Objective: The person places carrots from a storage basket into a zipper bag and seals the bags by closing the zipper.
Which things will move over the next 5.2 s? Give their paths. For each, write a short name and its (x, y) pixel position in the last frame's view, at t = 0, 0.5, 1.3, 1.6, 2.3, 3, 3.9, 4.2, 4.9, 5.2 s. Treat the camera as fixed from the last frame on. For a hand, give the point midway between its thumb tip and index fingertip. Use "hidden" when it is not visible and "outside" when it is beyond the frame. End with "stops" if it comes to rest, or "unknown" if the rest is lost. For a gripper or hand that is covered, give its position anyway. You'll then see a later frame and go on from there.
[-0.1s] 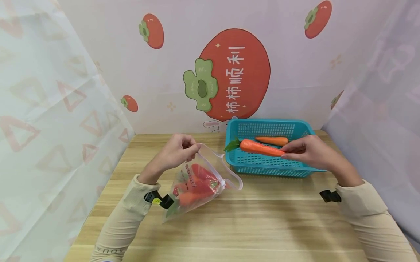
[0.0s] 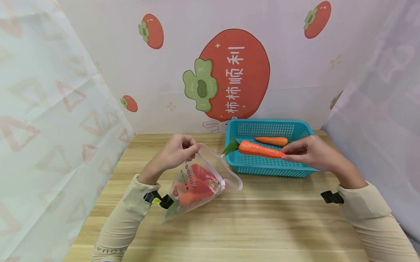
red-orange carrot with green leaves: (259, 150) (254, 157) (239, 164) (234, 165) (224, 170) (221, 174) (213, 176) hidden hidden hidden
right hand: (284, 159) (280, 164) (263, 169) (257, 172) (246, 174) (239, 178) (231, 178) (237, 172) (263, 144) (269, 137)

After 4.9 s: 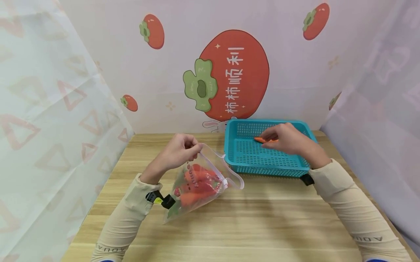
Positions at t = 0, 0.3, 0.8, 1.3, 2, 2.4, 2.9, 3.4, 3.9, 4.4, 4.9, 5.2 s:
right hand: (262, 144) (268, 137) (277, 134) (281, 137) (284, 140) (283, 142) (281, 144) (277, 139) (274, 137) (277, 137) (281, 142) (282, 146)

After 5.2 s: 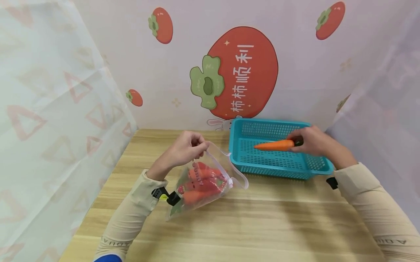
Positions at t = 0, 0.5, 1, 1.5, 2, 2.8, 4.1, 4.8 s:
orange carrot with green leaves: (276, 146) (275, 152) (273, 156) (269, 158) (255, 164) (239, 168) (226, 174) (222, 175)
right hand: (289, 148) (289, 155) (289, 158) (286, 160) (269, 166) (254, 170) (238, 173) (233, 172)

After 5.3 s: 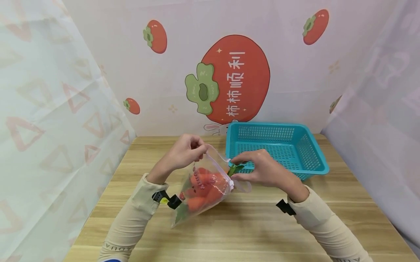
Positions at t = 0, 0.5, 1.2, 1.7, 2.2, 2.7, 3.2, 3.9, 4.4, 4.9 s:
clear zipper bag with pink seal: (205, 184) (209, 184) (215, 186) (214, 183) (207, 177) (209, 173) (211, 171) (213, 171) (215, 166) (214, 164)
orange carrot with green leaves: (216, 188) (219, 189) (224, 192) (225, 187) hidden hidden hidden (189, 190) (190, 182) (189, 181)
left hand: (204, 152) (205, 151) (209, 152) (203, 149) (188, 148) (178, 165) (181, 170) (172, 154) (174, 148) (175, 144)
right hand: (232, 172) (242, 160) (232, 167) (233, 160) (236, 148) (240, 143) (241, 143) (254, 142) (254, 140) (245, 146)

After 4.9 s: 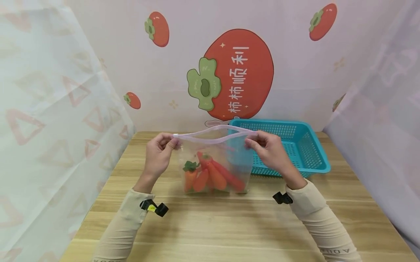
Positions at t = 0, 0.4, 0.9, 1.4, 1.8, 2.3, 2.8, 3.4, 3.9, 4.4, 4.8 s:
right hand: (247, 143) (252, 145) (254, 144) (248, 130) (215, 141) (187, 140) (176, 140) (177, 143) (178, 143) (182, 142) (182, 142)

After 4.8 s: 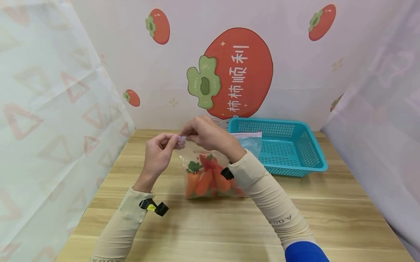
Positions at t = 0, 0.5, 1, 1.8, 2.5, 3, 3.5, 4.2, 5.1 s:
right hand: (181, 140) (189, 140) (190, 140) (201, 140) (213, 138) (215, 139) (224, 137) (230, 139) (235, 141)

